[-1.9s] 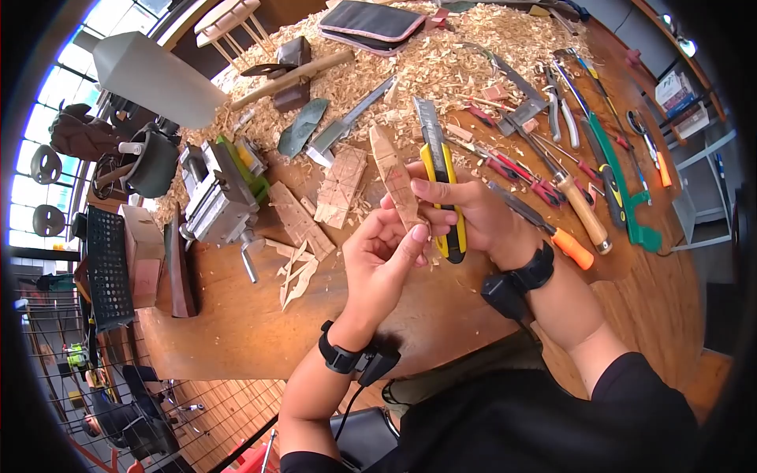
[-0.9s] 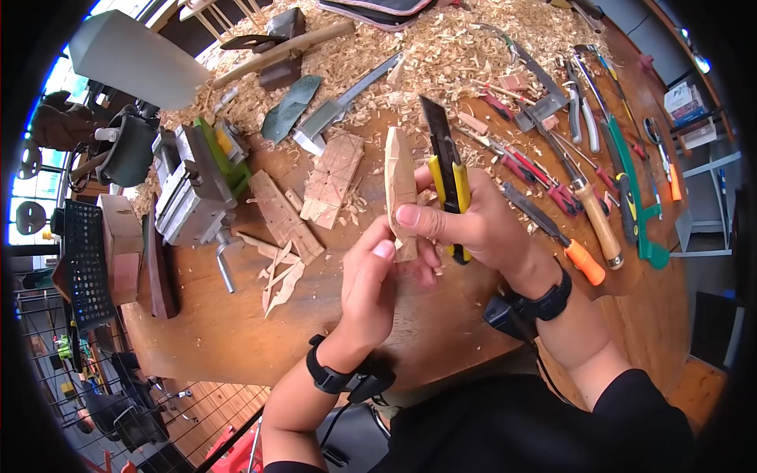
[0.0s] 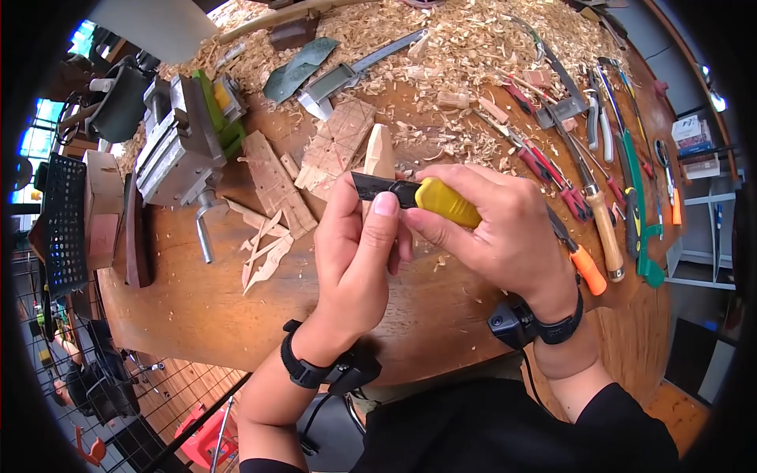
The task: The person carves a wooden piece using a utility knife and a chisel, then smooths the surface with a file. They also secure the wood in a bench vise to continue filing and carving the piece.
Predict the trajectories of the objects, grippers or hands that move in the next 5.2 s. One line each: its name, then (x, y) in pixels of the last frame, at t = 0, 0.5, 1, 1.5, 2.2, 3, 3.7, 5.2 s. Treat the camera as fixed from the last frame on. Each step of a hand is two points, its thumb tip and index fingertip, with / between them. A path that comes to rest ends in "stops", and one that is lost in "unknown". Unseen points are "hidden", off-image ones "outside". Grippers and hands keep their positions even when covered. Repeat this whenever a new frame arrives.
small carved wooden piece: (377, 171) (380, 182) (380, 179) (378, 196) (389, 170) (374, 179) (392, 182) (395, 183)
left hand: (381, 195)/(400, 174) (383, 195)/(398, 217) (388, 193)/(407, 194) (393, 190)/(402, 219) (391, 198)/(414, 210) (373, 204)/(397, 183) (393, 198)/(402, 204) (396, 205)/(412, 183)
right hand: (412, 222)/(432, 185) (411, 226)/(431, 189) (414, 230)/(430, 198) (416, 220)/(444, 206) (414, 216)/(436, 208) (401, 226)/(423, 202) (423, 220)/(445, 204) (430, 225)/(440, 202)

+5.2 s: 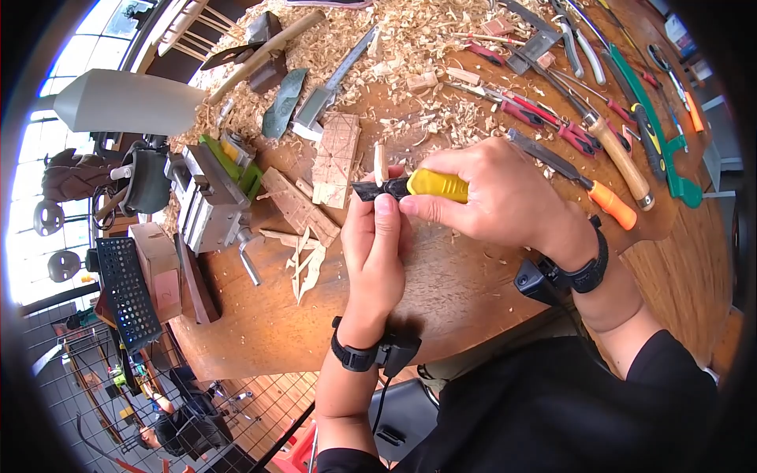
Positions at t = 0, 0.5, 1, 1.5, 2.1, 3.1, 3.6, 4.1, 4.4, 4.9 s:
small carved wooden piece: (381, 179) (377, 193) (372, 179) (375, 184) (378, 180) (377, 196) (374, 196) (377, 185) (375, 199) (381, 188)
left hand: (385, 197)/(398, 172) (386, 187)/(399, 214) (380, 192)/(393, 194) (383, 188)/(396, 203) (383, 186)/(395, 204) (386, 187)/(395, 210) (386, 181)/(397, 212) (388, 186)/(405, 201) (386, 188)/(400, 216) (393, 188)/(405, 217)
right hand: (412, 207)/(425, 182) (412, 201)/(442, 182) (408, 199)/(436, 186) (411, 211)/(434, 187) (412, 207)/(434, 184) (411, 209)/(443, 189) (411, 197)/(443, 182) (408, 211)/(443, 193) (407, 205)/(440, 187) (411, 214)/(444, 195)

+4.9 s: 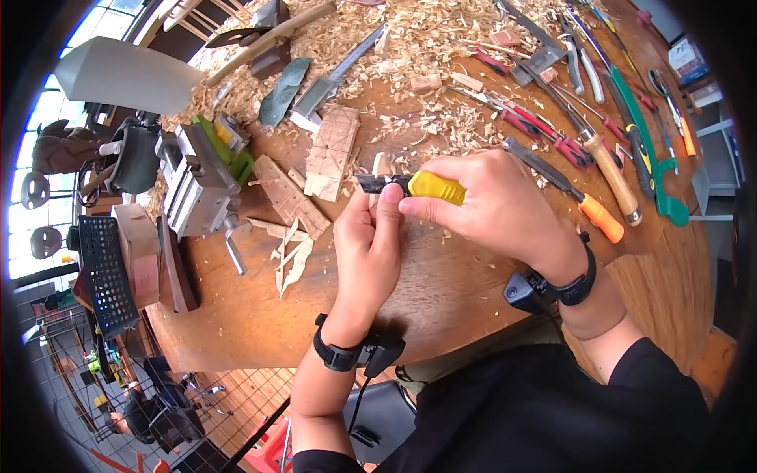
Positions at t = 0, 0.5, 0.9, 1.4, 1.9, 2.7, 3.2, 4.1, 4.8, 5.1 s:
small carved wooden piece: (378, 183) (383, 176) (385, 172) (380, 169) (373, 203) (380, 193) (376, 201) (360, 202) (373, 199) (369, 200)
left hand: (391, 184)/(400, 214) (390, 186)/(404, 200) (385, 183)/(406, 180) (380, 183)/(401, 184) (392, 186)/(384, 209) (401, 189)/(391, 203) (401, 188)/(387, 209) (391, 183)/(390, 208) (387, 185)/(402, 223) (384, 183)/(399, 223)
right hand: (409, 210)/(441, 195) (410, 208)/(440, 197) (401, 209)/(425, 196) (402, 210)/(425, 189) (397, 209)/(423, 193) (399, 215)/(428, 201) (402, 209)/(437, 200) stops

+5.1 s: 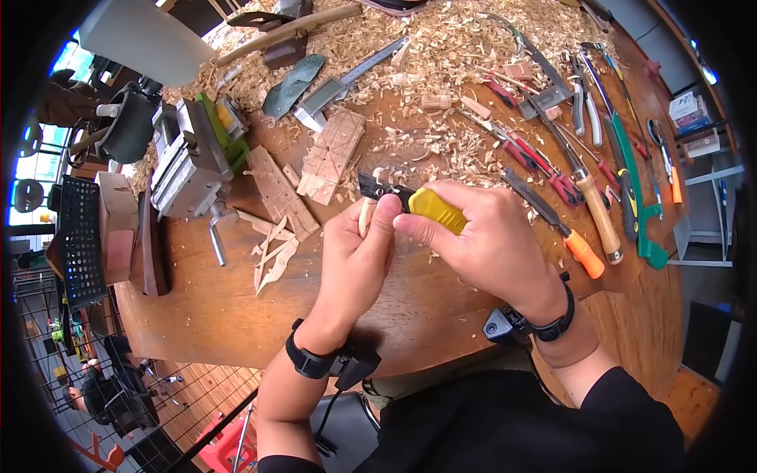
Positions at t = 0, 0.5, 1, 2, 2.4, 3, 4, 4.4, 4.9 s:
small carved wooden piece: (368, 208) (395, 218) (429, 242) (377, 195) (379, 192) (377, 197) (355, 198) (370, 193) (372, 195)
yellow utility knife: (427, 205) (466, 176) (475, 187) (432, 194) (429, 199) (431, 203) (430, 198) (429, 202) (427, 204)
left hand: (386, 193)/(393, 236) (372, 196)/(420, 216) (412, 213)/(449, 252) (385, 202)/(398, 203) (381, 197)/(395, 212) (384, 199)/(391, 224) (377, 190)/(377, 211) (376, 198)/(386, 207) (376, 199)/(382, 234)
right hand: (402, 222)/(435, 217) (447, 148)/(451, 193) (430, 182)/(434, 199) (408, 207)/(437, 208) (406, 217)/(436, 209) (409, 224)/(436, 211) (404, 212)/(442, 217) (402, 216)/(438, 223) (402, 222)/(442, 221)

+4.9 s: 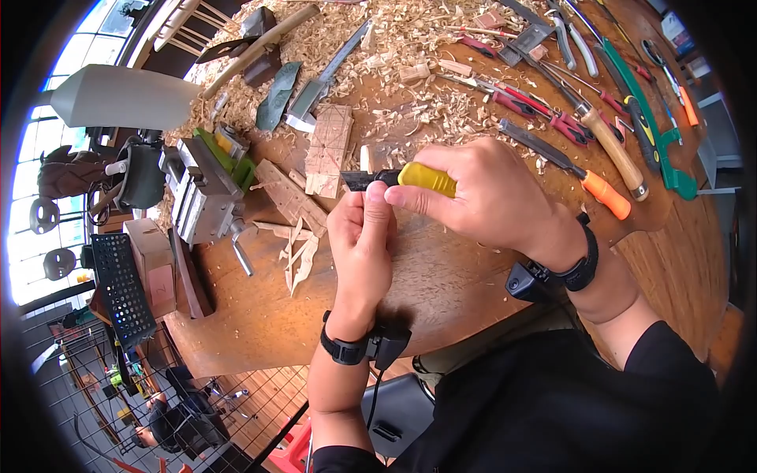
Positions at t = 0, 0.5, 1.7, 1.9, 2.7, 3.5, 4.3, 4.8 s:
left hand: (369, 183)/(385, 214) (377, 178)/(390, 211) (352, 181)/(386, 163) (365, 179)/(389, 165) (373, 172)/(389, 208) (370, 176)/(390, 202) (371, 171)/(389, 206) (371, 168)/(390, 209)
right hand: (392, 199)/(440, 189) (394, 195)/(437, 186) (392, 199)/(413, 180) (394, 201)/(413, 184) (403, 194)/(426, 178) stops

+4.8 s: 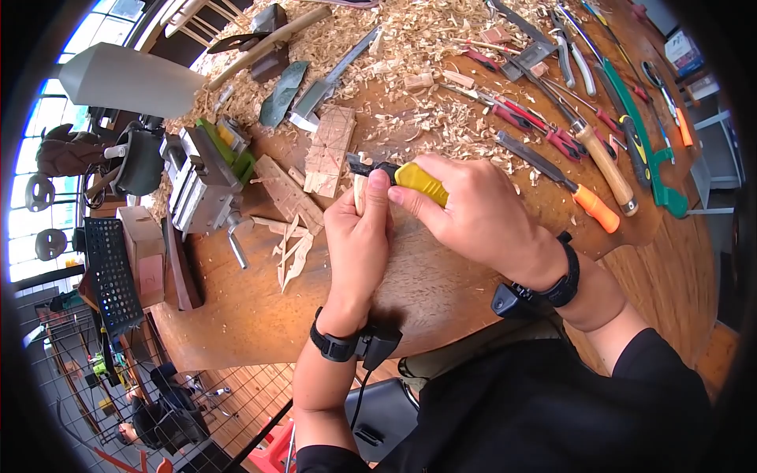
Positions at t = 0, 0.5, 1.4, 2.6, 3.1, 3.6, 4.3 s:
yellow utility knife: (413, 179) (415, 169) (415, 184) (419, 164) (411, 182) (413, 185) (417, 168)
left hand: (372, 169)/(387, 211) (356, 170)/(384, 185) (378, 173)/(384, 206) (358, 171)/(385, 191) (358, 180)/(383, 186) (366, 179)/(383, 191) (367, 172)/(383, 186)
right hand: (398, 195)/(424, 183) (395, 183)/(419, 177) (404, 201)/(425, 187) (397, 176)/(419, 174) (391, 198)/(415, 187) (397, 204)/(412, 178) (394, 184)/(417, 174)

